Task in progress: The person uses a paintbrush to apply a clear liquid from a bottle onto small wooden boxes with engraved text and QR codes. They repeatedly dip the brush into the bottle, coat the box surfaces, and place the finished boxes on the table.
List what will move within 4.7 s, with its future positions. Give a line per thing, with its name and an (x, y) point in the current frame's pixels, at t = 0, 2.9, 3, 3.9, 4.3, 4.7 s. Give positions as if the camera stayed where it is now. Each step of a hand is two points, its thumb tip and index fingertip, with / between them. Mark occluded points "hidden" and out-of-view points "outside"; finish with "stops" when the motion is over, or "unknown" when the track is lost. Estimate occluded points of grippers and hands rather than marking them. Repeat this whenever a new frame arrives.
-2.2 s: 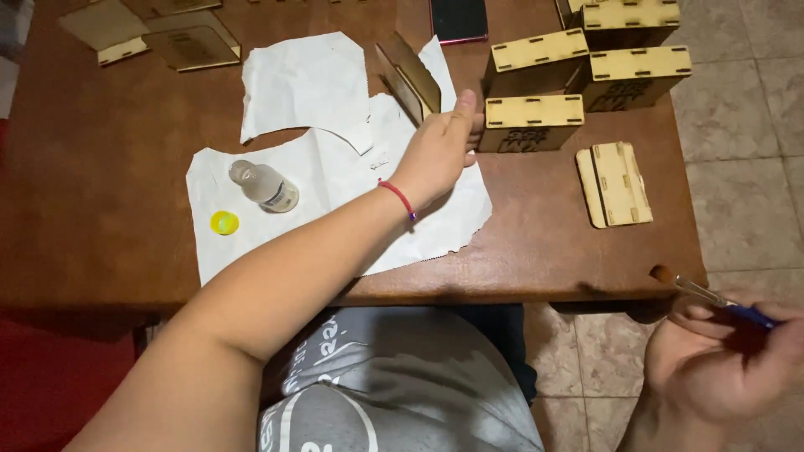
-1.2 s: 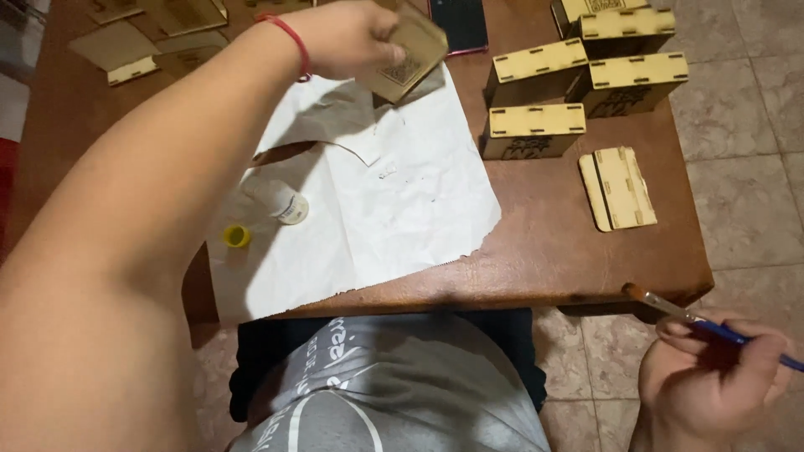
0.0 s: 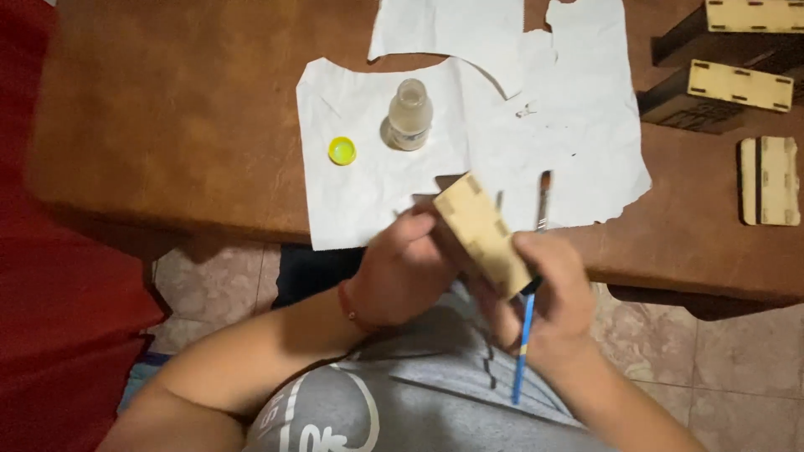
blue paintbrush: (530, 289) hidden hidden (658, 330) (763, 305) (719, 335)
clear plastic varnish bottle: (410, 117) (382, 136) (382, 136) (392, 105) hidden hidden
small engraved wooden box: (477, 236) (484, 184) stops
left hand: (443, 217)/(476, 208) (373, 147)/(436, 84) (388, 146)/(438, 85) (378, 125)/(461, 13) unknown

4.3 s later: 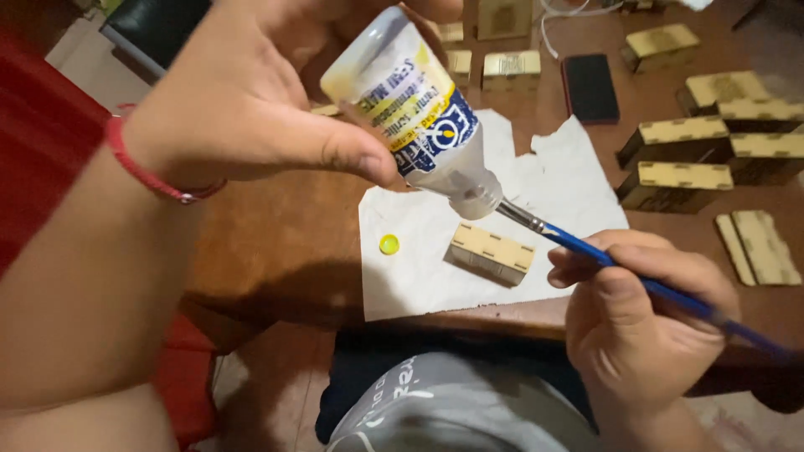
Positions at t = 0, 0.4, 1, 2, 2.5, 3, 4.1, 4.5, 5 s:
blue paintbrush: (622, 272) (594, 288) (562, 294) (558, 280) (553, 290) (550, 270) (561, 261) (589, 237) (580, 272)
clear plastic varnish bottle: (415, 113) (418, 53) (372, 18) (363, 3) (354, 7) (362, 25) (356, 31) (355, 28) (349, 24)
left hand: (383, 181)/(420, 23) (382, 130)/outside (296, 43)/outside outside (239, 6)/outside (272, 51)/outside (275, 48)/outside (261, 33)/outside (232, 16)/outside
right hand: (610, 274)/(620, 255) (591, 312)/(606, 276) (597, 368)/(595, 313) (623, 338)/(554, 278) (596, 367)/(581, 295) (614, 357)/(620, 302) (607, 348)/(631, 295) (664, 291)/(649, 246) (622, 338)/(643, 290)

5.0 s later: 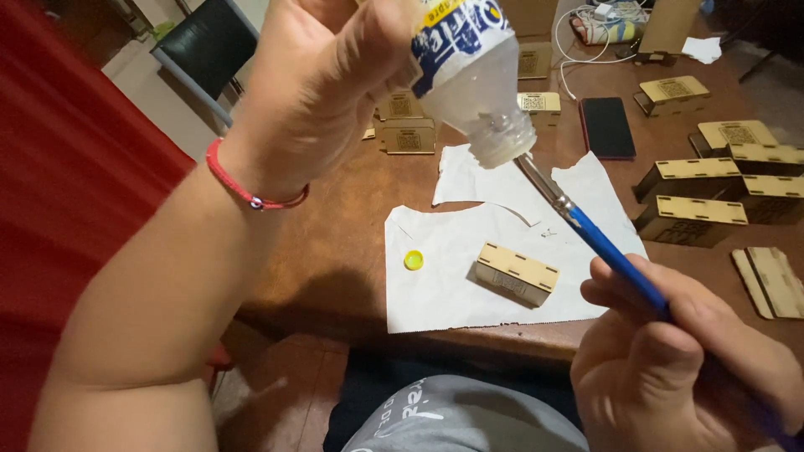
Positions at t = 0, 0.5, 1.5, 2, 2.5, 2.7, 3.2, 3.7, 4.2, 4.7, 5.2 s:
blue paintbrush: (628, 274) (639, 309) (614, 321) (642, 311) (636, 302) (650, 297) (648, 297) (633, 287) (633, 274) (625, 257) (622, 256)
clear plastic varnish bottle: (459, 50) (402, 21) (459, 21) (485, 49) (516, 82) (523, 99) (521, 111) (504, 112) (492, 111) (449, 121) (456, 171)
left hand: (384, 38)/outside outside outside unknown
right hand: (673, 329)/(686, 293) (669, 353)/(643, 349) (678, 364)/(630, 357) (645, 330)/(718, 372) (717, 391)/(669, 328) (743, 373)/(643, 320) (709, 353)/(694, 303) (674, 335)/(693, 305) (690, 302)/(638, 290) (687, 285)/(668, 274) (672, 271)/(656, 271)

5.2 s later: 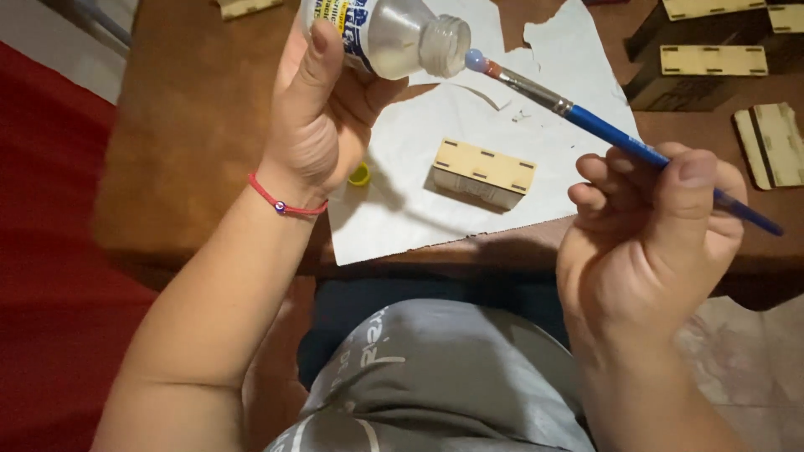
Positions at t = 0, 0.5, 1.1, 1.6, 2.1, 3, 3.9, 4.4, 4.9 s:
blue paintbrush: (622, 141) (628, 148) (633, 144) (608, 182) (617, 179) (637, 185) (668, 228) (639, 251) (608, 257)
clear plastic varnish bottle: (377, 31) (416, 84) (396, 106) (365, 116) (397, 122) (393, 135) stops
small engraved wooden box: (481, 175) (481, 175) (481, 175) (481, 175) (481, 175) (481, 175) (497, 183) stops
left hand: (322, 26)/outside (380, 86)/(399, 59) (376, 129)/(373, 96) (344, 122)/(372, 97) (407, 146)/(388, 110) (418, 192)/(408, 157) (458, 214)/(445, 228) (454, 213)/(440, 231) (452, 212)/(439, 231)
right hand: (698, 157)/(666, 157) (698, 172)/(670, 169) (701, 166)/(676, 160) (629, 174)/(628, 183) (609, 160)/(614, 173) (650, 167)/(654, 174) (608, 209)/(615, 201) (575, 218)/(585, 214) (549, 225)/(556, 226)

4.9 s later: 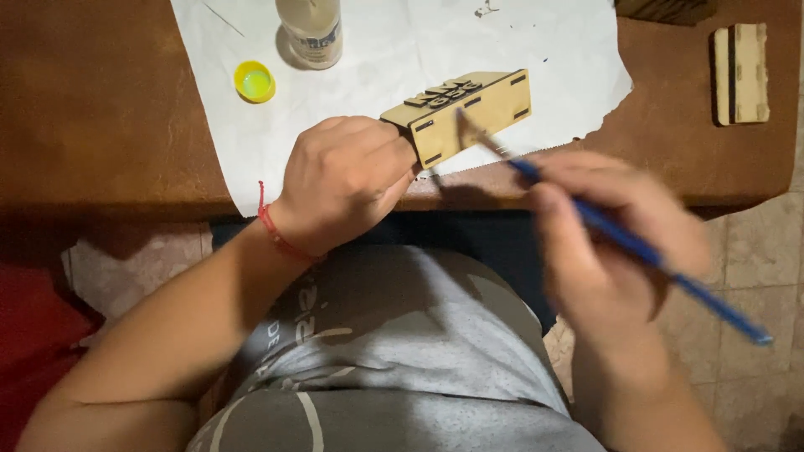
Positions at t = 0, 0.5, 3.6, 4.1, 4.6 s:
blue paintbrush: (612, 229) (571, 240) hidden hidden (706, 130)
small engraved wooden box: (462, 116) (461, 114) (442, 139) (445, 138) (445, 124)
left hand: (398, 148)/(381, 176) (396, 150)/(381, 178) (378, 144)/(404, 138) (364, 149)/(403, 132) (396, 145)/(395, 137)
right hand: (537, 181)/(546, 182) (513, 202)/(519, 195) unknown

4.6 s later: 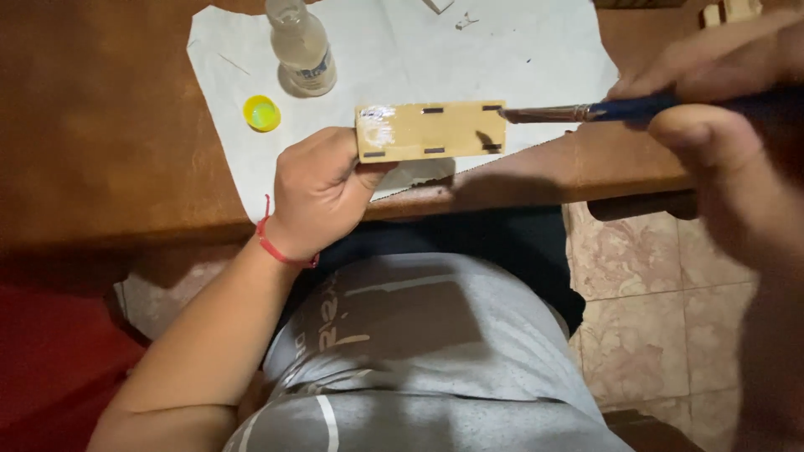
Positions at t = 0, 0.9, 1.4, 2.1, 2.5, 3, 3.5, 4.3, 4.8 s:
blue paintbrush: (666, 109) (667, 148) (690, 121) (693, 116) (599, 218) (572, 342) (602, 274) (563, 425) (579, 262)
small engraved wooden box: (431, 132) (424, 130) (417, 146) (424, 153) (379, 234) (395, 247) (403, 267) (404, 241) (412, 220)
left hand: (388, 156)/(387, 149) (378, 154)/(379, 137) (371, 159)/(379, 149) (376, 162)/(390, 149) (350, 185)/(370, 187) (380, 184)/(409, 202) (391, 199)/(422, 218) (390, 179)/(410, 161) (397, 158)/(414, 140)
right hand: (670, 97)/(671, 97) (621, 149)/(644, 150) (665, 116)/(676, 149) (716, 126)/(738, 128) (679, 252)/(594, 178) (541, 358)/(511, 320) (554, 264)/(547, 248) outside/(503, 420) (585, 293)/(576, 256)

